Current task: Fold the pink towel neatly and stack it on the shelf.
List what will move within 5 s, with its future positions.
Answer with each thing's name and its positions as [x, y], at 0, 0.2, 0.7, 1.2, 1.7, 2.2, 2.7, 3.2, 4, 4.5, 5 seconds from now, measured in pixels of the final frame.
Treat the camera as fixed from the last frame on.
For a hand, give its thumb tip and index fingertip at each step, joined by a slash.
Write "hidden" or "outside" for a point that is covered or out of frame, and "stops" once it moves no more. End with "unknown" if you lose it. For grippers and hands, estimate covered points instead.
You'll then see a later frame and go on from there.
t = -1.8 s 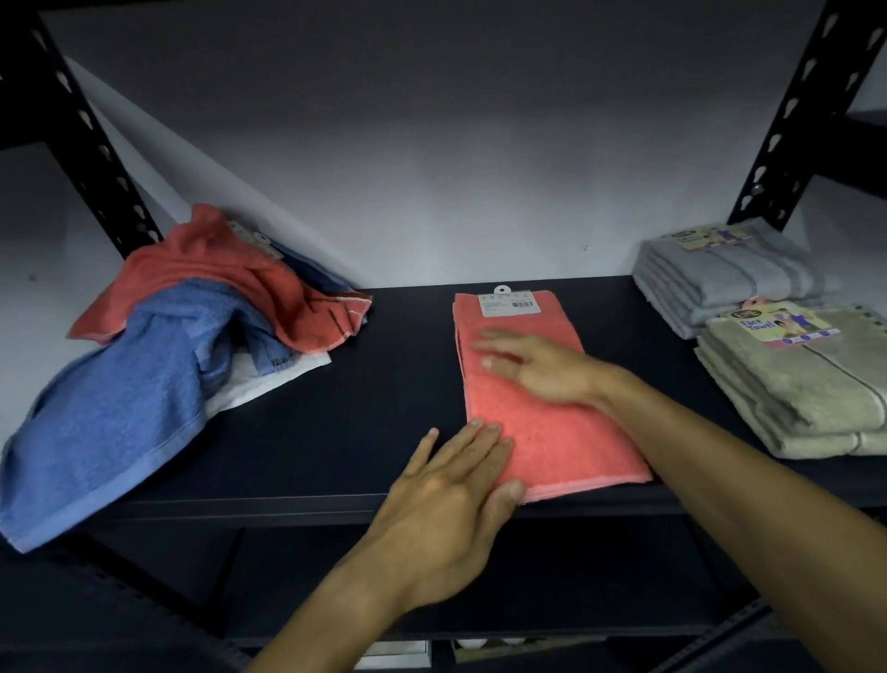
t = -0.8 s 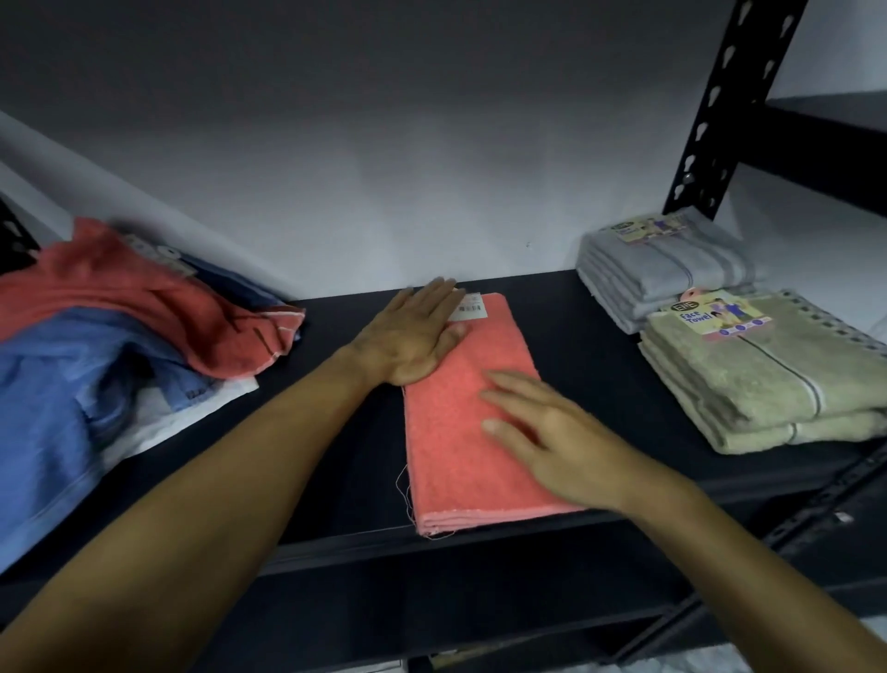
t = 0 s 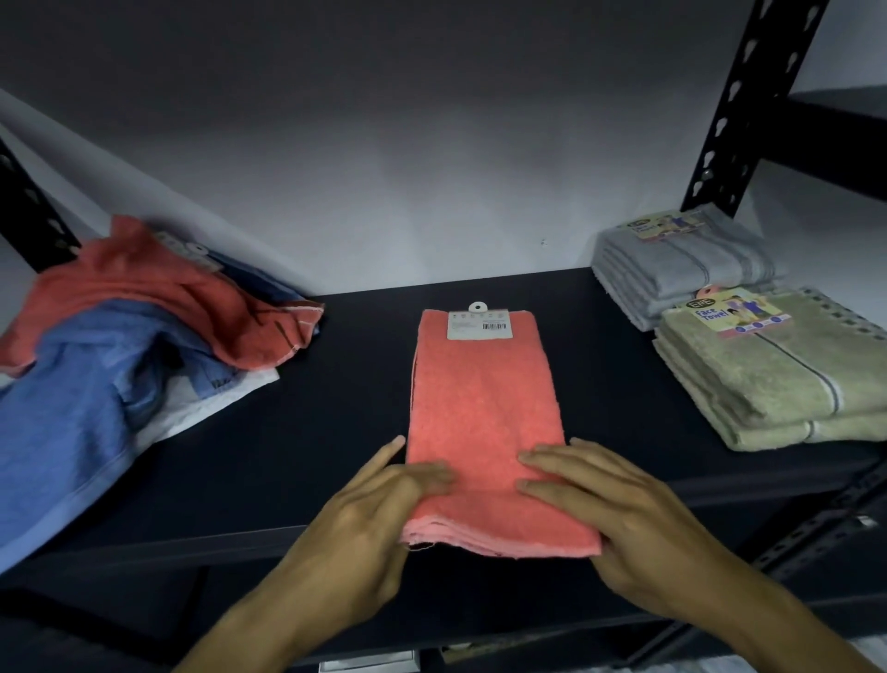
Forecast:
pink striped face towel: [485, 423] [487, 408] [487, 356] [486, 366] [495, 263] [484, 392] [481, 400] [481, 400] [472, 406] [500, 407] [519, 386]
left hand: [394, 528]/[451, 480] [441, 435]/[447, 433] [431, 317]/[421, 319] [457, 337]/[438, 338] [427, 275]/[433, 250] [411, 439]/[431, 421] [458, 366]/[457, 322] [457, 376]/[449, 338] [468, 413]/[405, 441] [427, 438]/[468, 371] [505, 446]/[496, 366]
right hand: [581, 511]/[516, 480] [540, 443]/[537, 454] [513, 309]/[520, 334] [507, 334]/[537, 328] [541, 267]/[552, 239] [584, 425]/[550, 419] [496, 361]/[480, 322] [489, 371]/[487, 333] [520, 471]/[521, 435] [450, 486]/[471, 442] [575, 473]/[547, 408]

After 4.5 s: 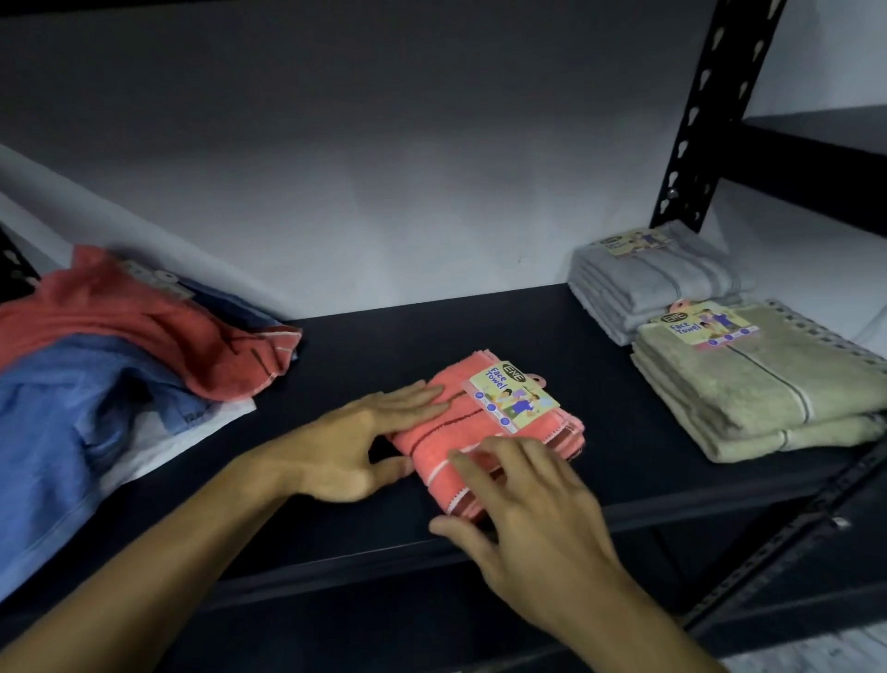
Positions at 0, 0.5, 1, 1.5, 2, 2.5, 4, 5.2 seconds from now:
pink striped face towel: [485, 430] [503, 407] [528, 324] [529, 306] [532, 307] [532, 318] stops
pink striped face towel: [125, 319] [125, 319] [125, 319] [125, 319] [125, 319] [125, 319] [143, 271] [431, 309]
left hand: [412, 465]/[452, 395] [492, 470]/[480, 388] [525, 365]/[515, 318] [533, 345]/[518, 303] [539, 347]/[522, 304] [223, 351]/[218, 342] [63, 84]/[51, 75] [334, 238]/[358, 234]
right hand: [438, 517]/[458, 468] [563, 494]/[532, 429] [584, 351]/[556, 319] [582, 335]/[558, 309] [590, 346]/[561, 312] [322, 349]/[297, 326] [203, 209]/[208, 223] [423, 168]/[422, 149]

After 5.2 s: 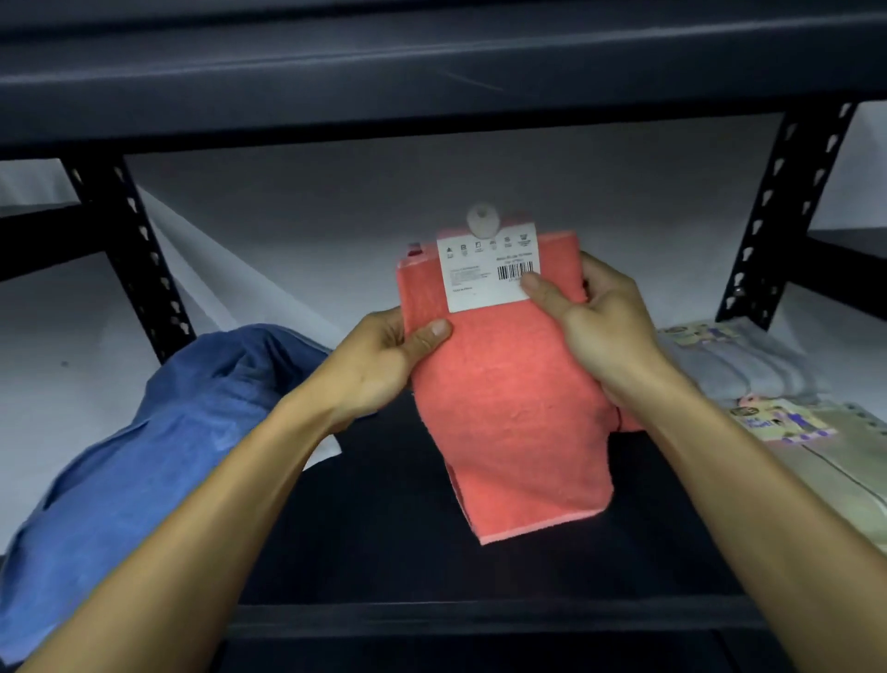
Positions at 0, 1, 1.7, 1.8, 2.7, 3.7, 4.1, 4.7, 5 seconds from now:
pink striped face towel: [510, 382] [483, 471] [484, 467] [485, 467] [495, 470] [514, 454] stops
left hand: [449, 321]/[465, 317] [417, 403]/[404, 405] [416, 583]/[404, 553] [426, 586]/[416, 555] [411, 583]/[432, 582] [427, 581]/[432, 568] [429, 583]/[434, 567] [416, 532]/[430, 478] [417, 542]/[431, 481]
right hand: [524, 272]/[524, 257] [516, 422]/[517, 386] [508, 482]/[503, 481] [541, 463]/[534, 459] [564, 458]/[534, 453] [462, 538]/[456, 519] [519, 410]/[500, 385] [457, 543]/[450, 530] [439, 556]/[430, 541]

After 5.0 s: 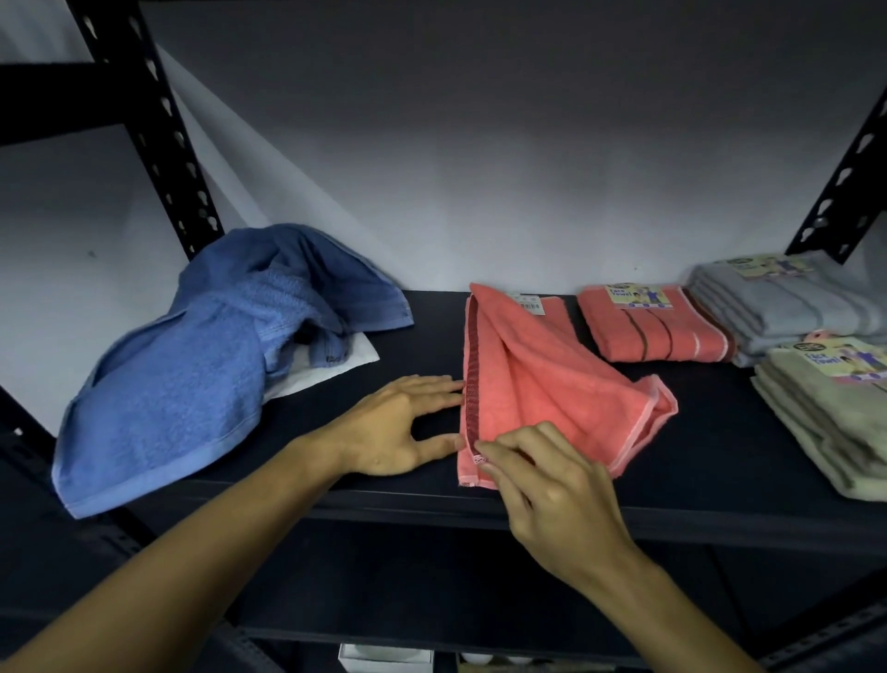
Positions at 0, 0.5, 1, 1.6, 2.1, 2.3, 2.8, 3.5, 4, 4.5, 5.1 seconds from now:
left hand: [464, 443]/[474, 391] [463, 443]/[469, 386] [435, 399]/[445, 381] [489, 328]/[459, 347] [474, 336]/[460, 343] [465, 337]/[458, 346] [475, 313]/[453, 330] [498, 487]/[491, 480] [498, 490]/[487, 487] [493, 493]/[492, 483] [475, 528]/[482, 477]
right hand: [490, 455]/[480, 442] [502, 489]/[474, 463] [494, 498]/[481, 474] [473, 433]/[478, 388] [473, 435]/[480, 390] [474, 435]/[480, 390] [546, 412]/[528, 383] [696, 380]/[687, 380] [686, 402]/[668, 363] [670, 312]/[662, 303] [481, 447]/[475, 451]

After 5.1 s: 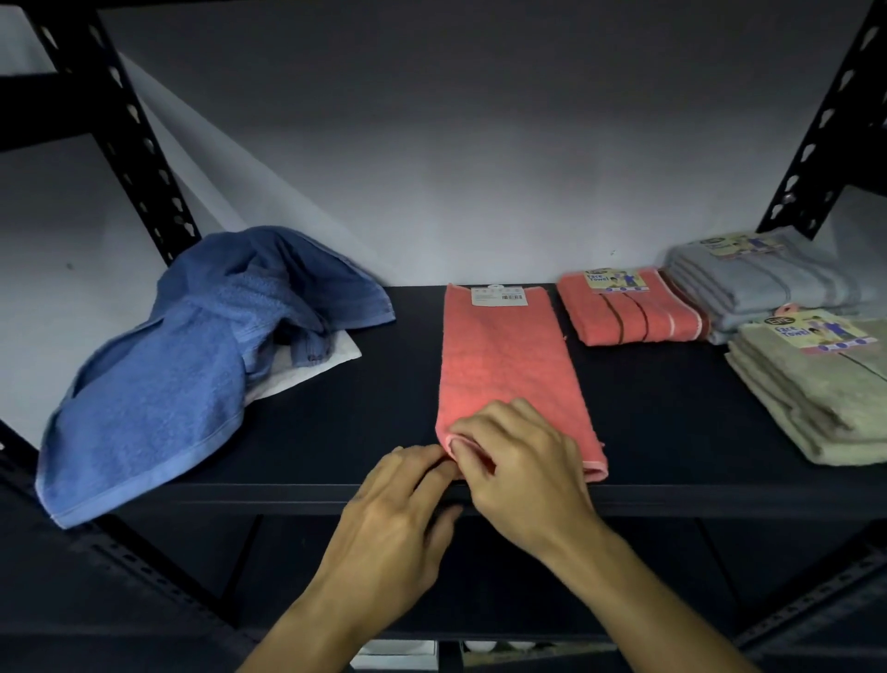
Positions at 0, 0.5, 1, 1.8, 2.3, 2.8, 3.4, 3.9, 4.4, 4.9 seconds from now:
pink striped face towel: [510, 377] [509, 381] [509, 381] [517, 380] [518, 379] [515, 381] [505, 382] [499, 340] [498, 350] [514, 267]
left hand: [457, 515]/[462, 464] [448, 490]/[446, 434] [478, 495]/[480, 440] [516, 406]/[508, 407] [513, 413]/[504, 413] [484, 500]/[484, 418] [461, 411]/[456, 393] [449, 284]/[438, 297] [472, 313]/[461, 319] [457, 266]/[456, 252]
right hand: [458, 435]/[453, 439] [530, 479]/[501, 440] [559, 500]/[546, 430] [587, 441]/[581, 436] [587, 471]/[574, 460] [554, 513]/[546, 418] [570, 426]/[559, 403] [531, 293]/[537, 302] [516, 309]/[534, 314] [558, 260]/[562, 234]

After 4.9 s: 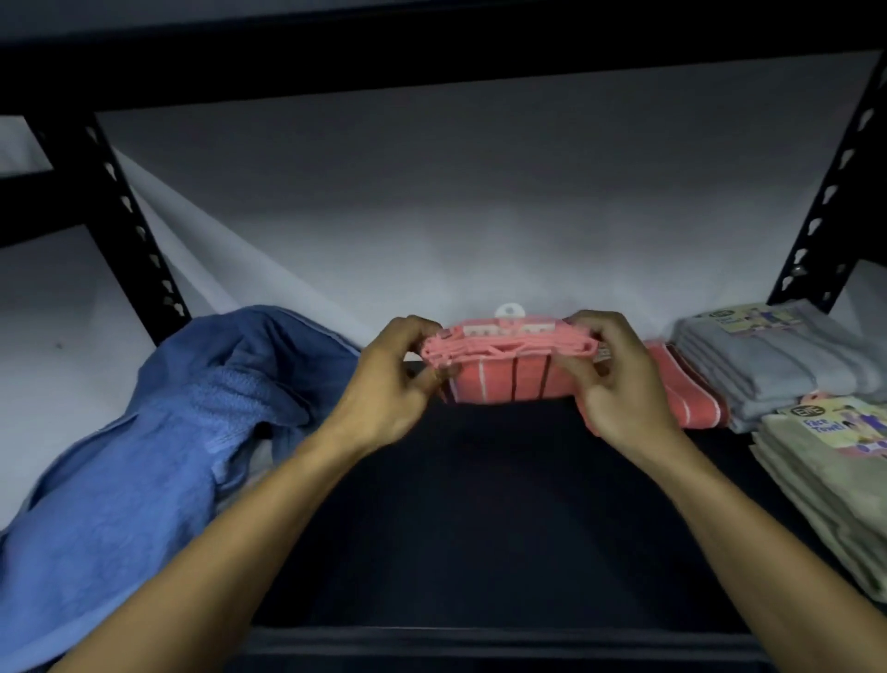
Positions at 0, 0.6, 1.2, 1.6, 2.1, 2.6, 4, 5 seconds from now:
pink striped face towel: [510, 361] [505, 502] [499, 506] [497, 507] [501, 500] [485, 492] [485, 530] [479, 547]
left hand: [448, 361]/[446, 346] [394, 551]/[452, 529] [471, 476]/[466, 427] [451, 417]/[463, 390] [435, 480]/[452, 447] [447, 475]/[463, 447] [472, 571]/[458, 527] [469, 536]/[445, 463]
right hand: [557, 353]/[560, 329] [627, 555]/[574, 544] [511, 467]/[506, 422] [508, 458]/[506, 419] [499, 568]/[470, 499] [535, 560]/[515, 508] [536, 506]/[539, 517] [502, 519]/[505, 456]

